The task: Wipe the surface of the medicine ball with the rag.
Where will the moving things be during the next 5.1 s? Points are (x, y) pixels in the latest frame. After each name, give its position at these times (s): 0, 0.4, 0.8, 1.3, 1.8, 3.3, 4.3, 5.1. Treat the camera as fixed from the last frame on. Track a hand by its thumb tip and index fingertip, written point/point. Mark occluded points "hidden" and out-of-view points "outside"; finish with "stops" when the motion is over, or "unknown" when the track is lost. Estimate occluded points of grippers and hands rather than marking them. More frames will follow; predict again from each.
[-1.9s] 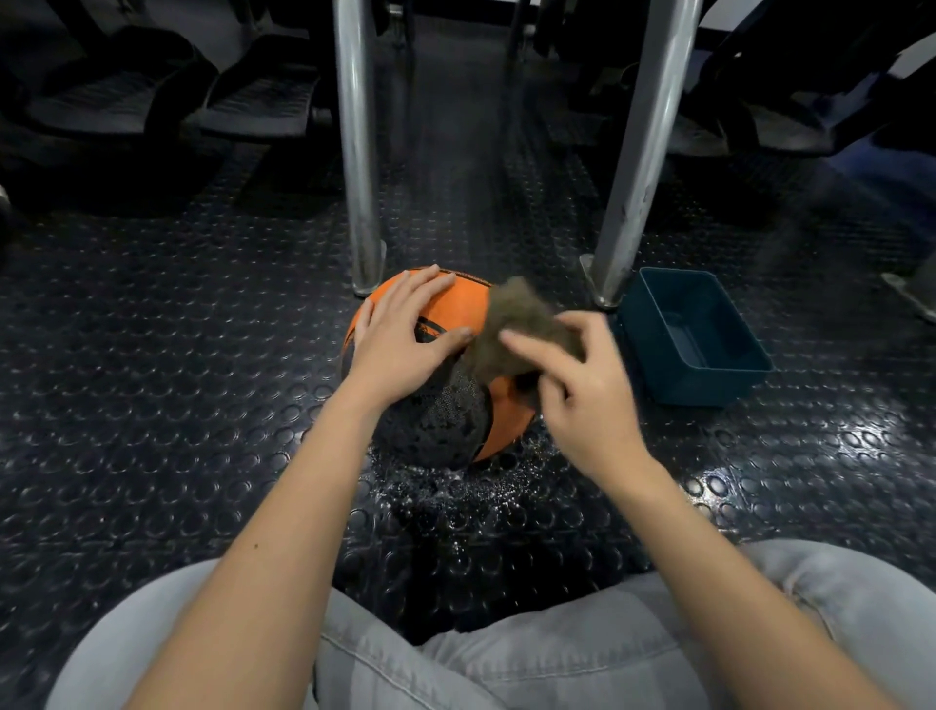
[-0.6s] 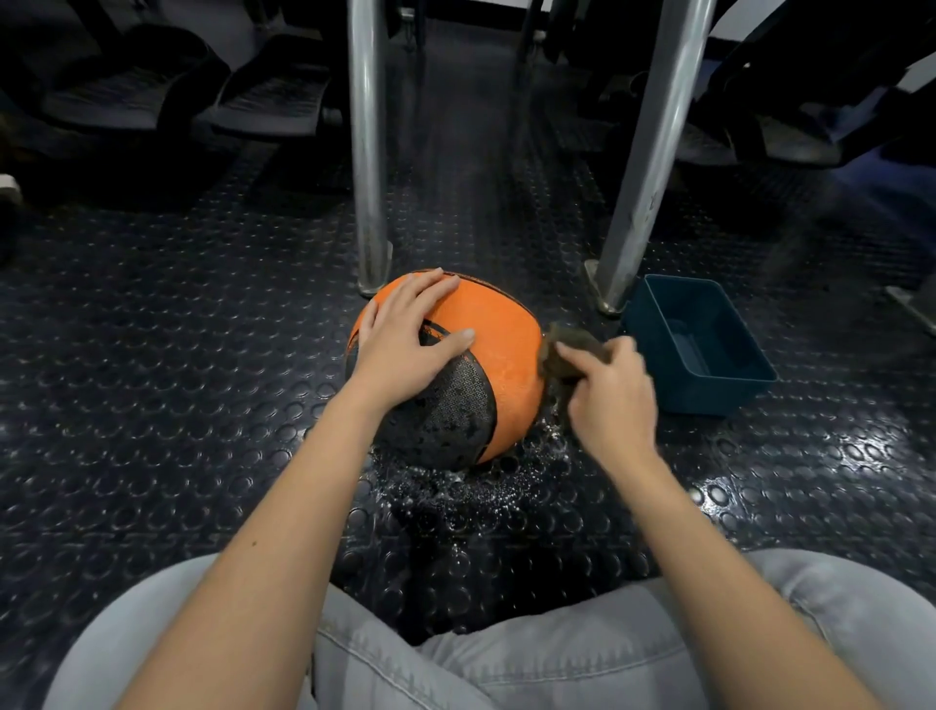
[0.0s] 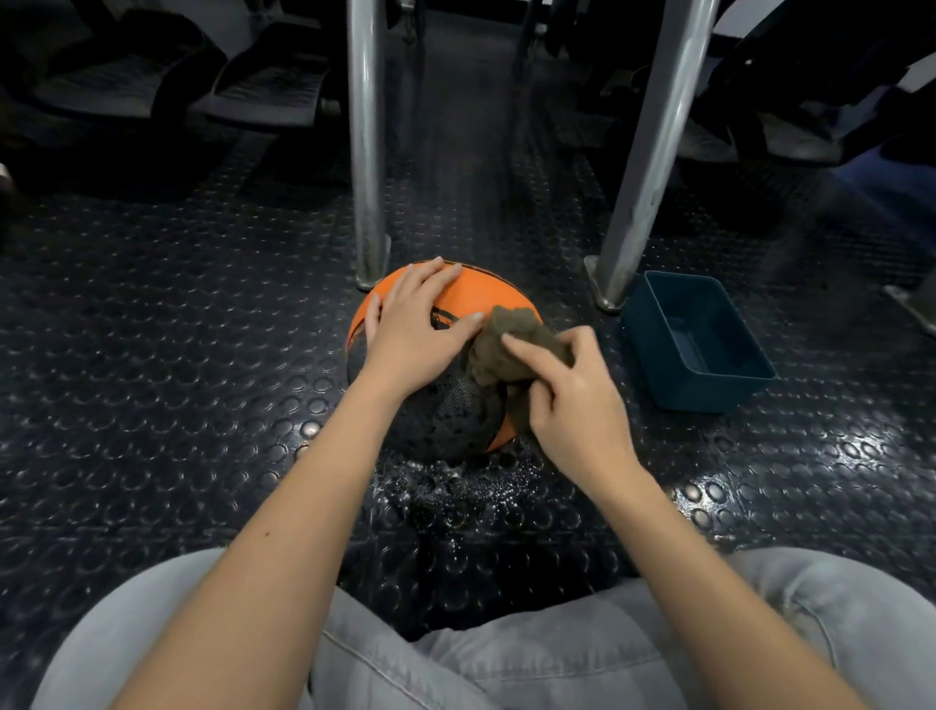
olive green rag: (515, 353) (566, 376) (565, 361) (600, 380) (564, 368) (522, 382) (556, 376) (547, 372)
left hand: (480, 306)/(462, 258) (478, 304)/(452, 269) (484, 312)/(447, 281) (496, 357)/(492, 303) (500, 357)/(476, 307) (493, 356)/(482, 315) (486, 346)/(473, 308) (476, 333)/(474, 310)
right hand: (544, 380)/(508, 337) (565, 342)/(562, 316) (585, 343)/(559, 319) (604, 334)/(581, 298) (577, 340)/(563, 295) (534, 349)/(511, 325) (569, 350)/(554, 324) (556, 345)/(542, 321)

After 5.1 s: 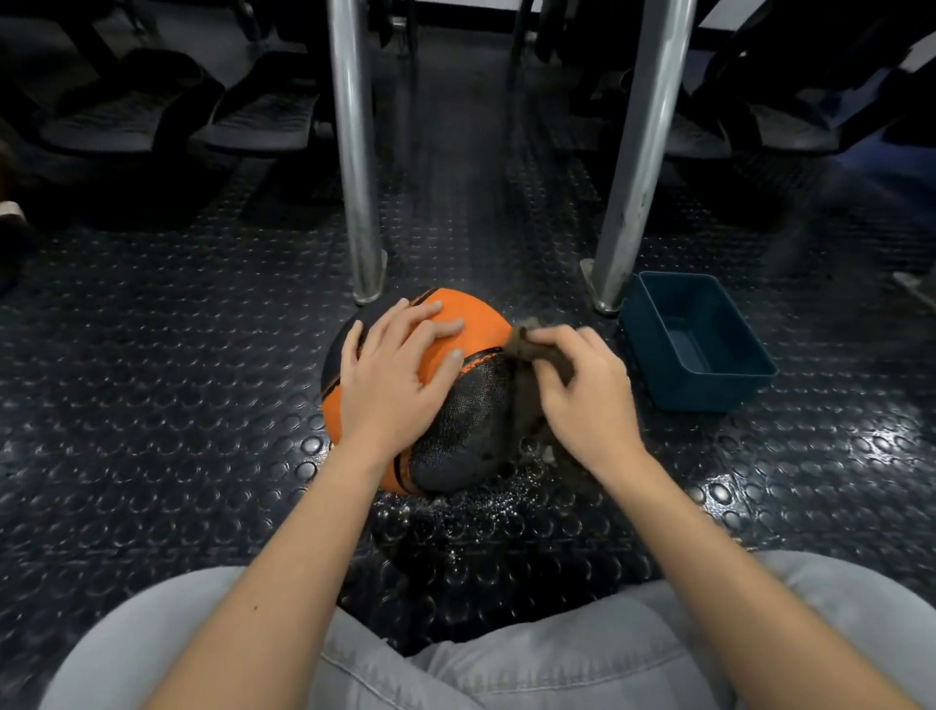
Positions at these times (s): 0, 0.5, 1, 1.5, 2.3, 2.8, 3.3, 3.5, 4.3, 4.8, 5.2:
olive green rag: (534, 381) (495, 378) (507, 386) (504, 390) (540, 386) (524, 468) (548, 499) (506, 401) (552, 417) (550, 404) (559, 396)
left hand: (459, 346)/(459, 323) (456, 342)/(457, 323) (464, 341)/(465, 321) (463, 340)/(464, 320) (459, 342)/(462, 316) (459, 362)/(480, 327) (470, 420)/(481, 324) (467, 418)/(482, 320) (456, 348)/(479, 314) (453, 350)/(474, 312) (452, 344)/(475, 307)
right hand: (541, 354)/(526, 330) (509, 363)/(482, 339) (520, 373)/(495, 348) (512, 391)/(483, 366) (544, 357)/(521, 331) (502, 437)/(468, 420) (522, 465)/(482, 453) (515, 386)/(481, 357) (567, 414)/(528, 403) (568, 412)/(533, 403) (582, 405)/(548, 392)

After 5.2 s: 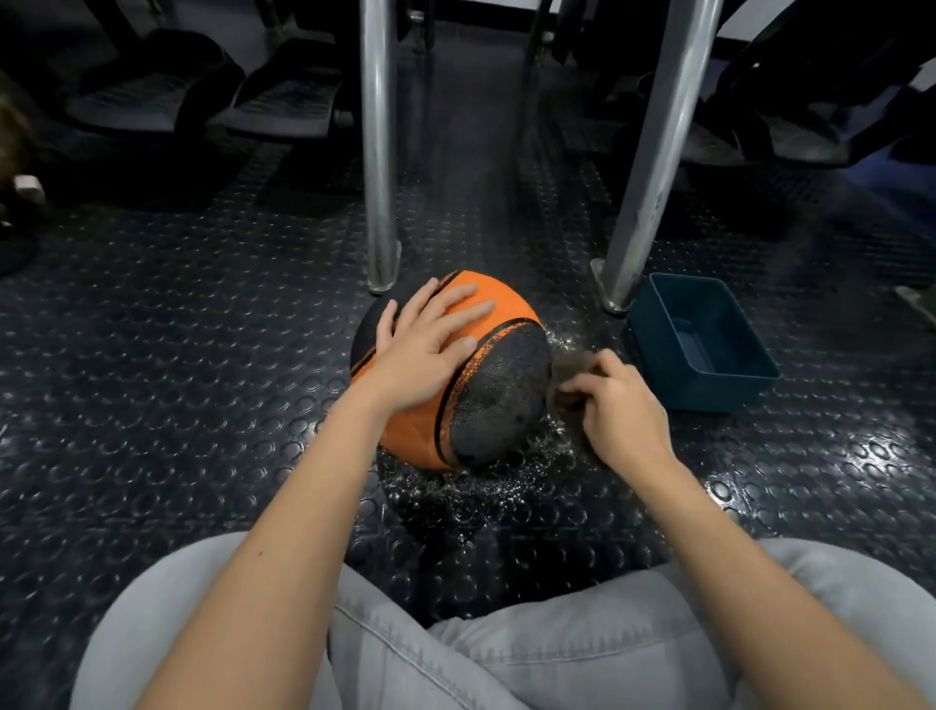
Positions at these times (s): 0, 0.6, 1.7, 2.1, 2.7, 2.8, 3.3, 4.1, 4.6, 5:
orange and black medicine ball: (450, 370) (449, 372) (450, 374) (448, 374) (435, 371) (435, 375) (442, 378) (436, 379) (429, 382) (426, 387)
olive green rag: (572, 388) (550, 365) (514, 376) (513, 385) (547, 405) (557, 393) (544, 386) (559, 397) (556, 386) (548, 386)
left hand: (473, 333)/(497, 297) (471, 337)/(496, 305) (479, 341)/(499, 311) (468, 326)/(475, 312) (454, 324)/(418, 278) (453, 334)/(424, 281) (445, 330)/(440, 281) (445, 312)/(415, 284) (493, 338)/(460, 290) (477, 351)/(462, 298)
right hand: (594, 397)/(561, 384) (574, 375)/(545, 349) (545, 373)/(512, 351) (542, 361)/(512, 336) (563, 380)/(541, 358) (576, 372)/(556, 346) (566, 365)/(545, 335) (574, 373)/(553, 348) (580, 363)/(564, 332) (571, 363)/(554, 336)

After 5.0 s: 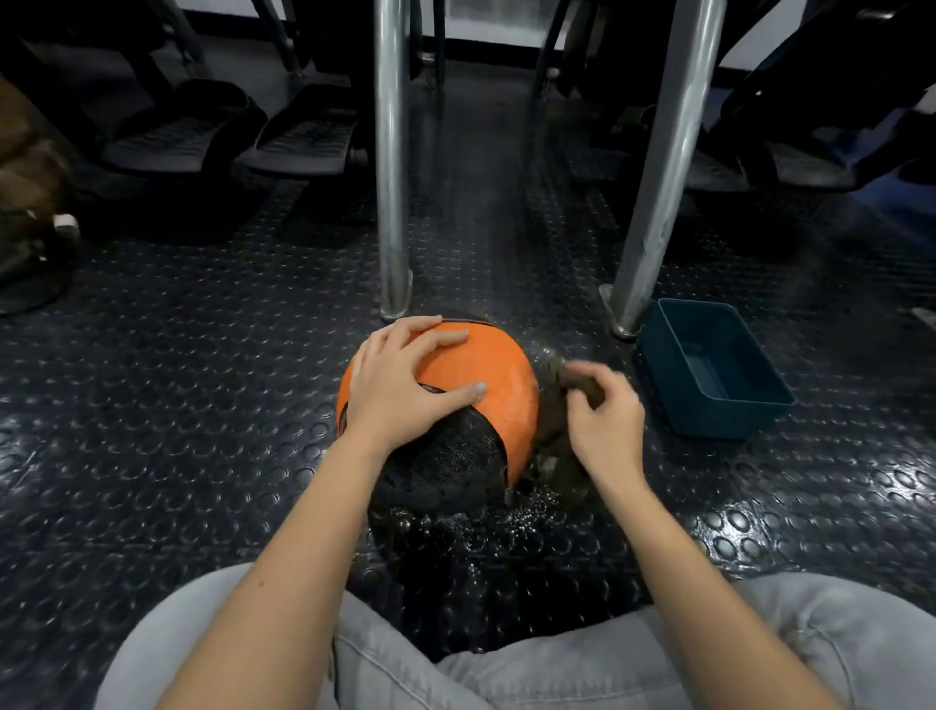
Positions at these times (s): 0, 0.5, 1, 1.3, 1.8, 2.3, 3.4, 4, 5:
orange and black medicine ball: (437, 416) (438, 413) (442, 413) (441, 411) (441, 412) (439, 413) (433, 404) (441, 405) (504, 421)
olive green rag: (559, 413) (531, 393) (549, 437) (532, 417) (557, 441) (560, 389) (543, 415) (545, 437) (591, 408)
left hand: (488, 381)/(473, 328) (488, 377)/(474, 325) (490, 377)/(478, 325) (488, 373)/(475, 323) (488, 378)/(474, 328) (489, 373)/(474, 325) (466, 333)/(445, 307) (368, 318)/(377, 372) (514, 369)/(502, 337)
right hand: (581, 391)/(564, 363) (561, 375)/(541, 340) (569, 408)/(554, 383) (559, 403)/(538, 373) (573, 427)/(552, 404) (589, 359)/(581, 328) (562, 392)/(557, 364) (550, 411)/(537, 401) (587, 372)/(569, 356)

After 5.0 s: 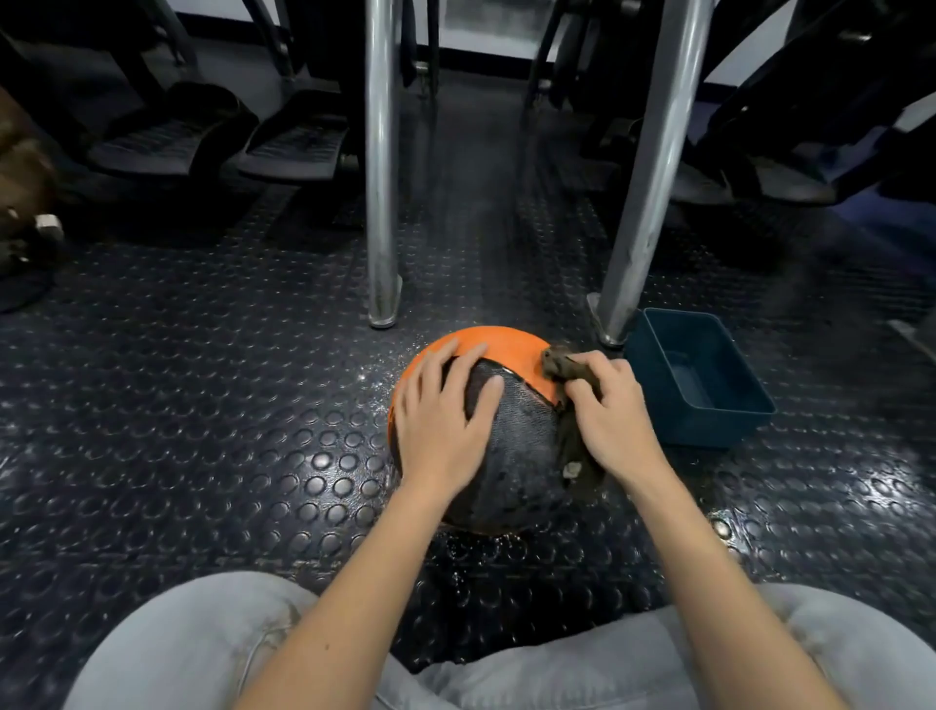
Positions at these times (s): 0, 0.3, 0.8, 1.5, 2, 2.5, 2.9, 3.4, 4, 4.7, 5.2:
orange and black medicine ball: (487, 429) (479, 425) (479, 427) (483, 440) (493, 450) (485, 462) (490, 465) stops
olive green rag: (573, 416) (519, 409) (575, 404) (545, 408) (596, 431) (557, 457) (555, 408) (599, 418) (605, 363) (543, 385) (541, 390)
left hand: (497, 377)/(486, 345) (471, 363)/(468, 337) (466, 369)/(466, 343) (470, 393)/(470, 361) (498, 407)/(485, 391) (479, 391)/(453, 361) (492, 399)/(465, 366) (498, 395)/(474, 362) (493, 398)/(476, 370) (499, 394)/(485, 364) (493, 396)/(476, 368)
right hand: (569, 380)/(552, 364) (540, 379)/(518, 358) (586, 380)/(571, 365) (565, 390)/(540, 370) (601, 398)/(581, 378) (558, 426)/(538, 400) (561, 396)/(544, 376) (591, 394)/(576, 378) (641, 370)/(610, 333) (584, 397)/(539, 384) (583, 388)/(540, 384)

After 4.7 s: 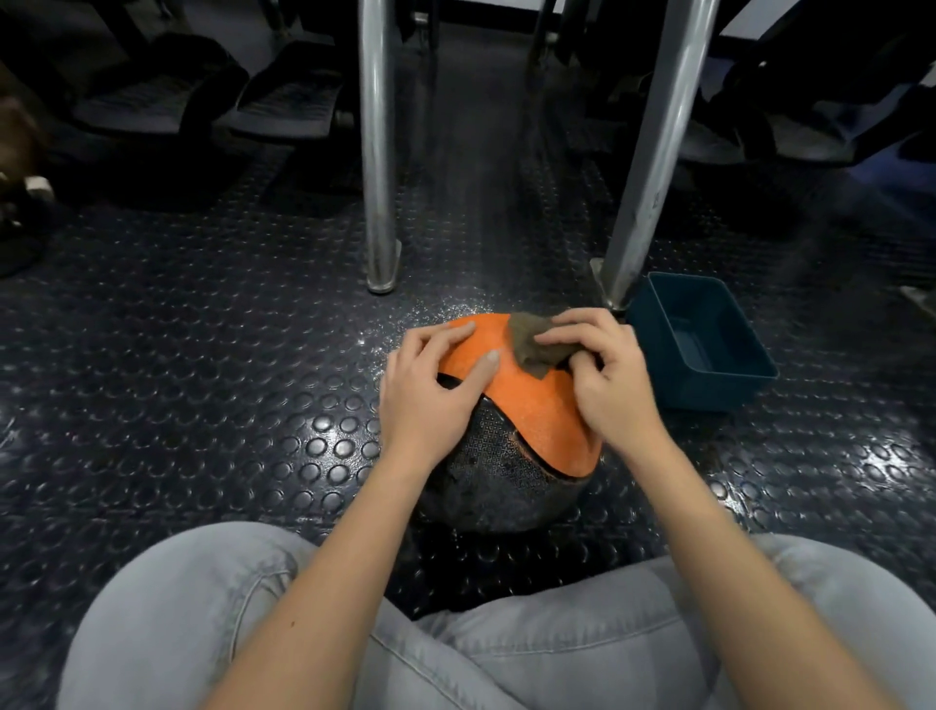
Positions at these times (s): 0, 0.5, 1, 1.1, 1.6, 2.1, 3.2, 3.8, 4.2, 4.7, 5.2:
orange and black medicine ball: (496, 422) (492, 423) (491, 423) (499, 421) (492, 419) (499, 424) (507, 423) (506, 422) (519, 427) (514, 424) (507, 424)
olive green rag: (541, 344) (539, 348) (521, 354) (572, 340) (564, 343) (510, 349) (598, 330) (535, 358) (536, 367) (522, 361) (525, 368)
left hand: (496, 351)/(483, 323) (490, 353)/(473, 327) (484, 350)/(472, 323) (499, 350)/(483, 321) (491, 345)/(472, 320) (529, 415)/(491, 321) (544, 410)/(500, 317) (530, 415)/(485, 313) (541, 432)/(512, 326) (536, 426)/(510, 326) (529, 425)/(491, 322)
right hand: (583, 356)/(537, 343) (582, 347)/(538, 342) (557, 361)/(523, 353) (604, 342)/(564, 336) (602, 346)/(562, 339) (544, 346)/(509, 351) (612, 303)/(591, 277) (578, 351)/(522, 354) (576, 345)/(519, 340) (563, 351)/(510, 362) (572, 377)/(515, 391)

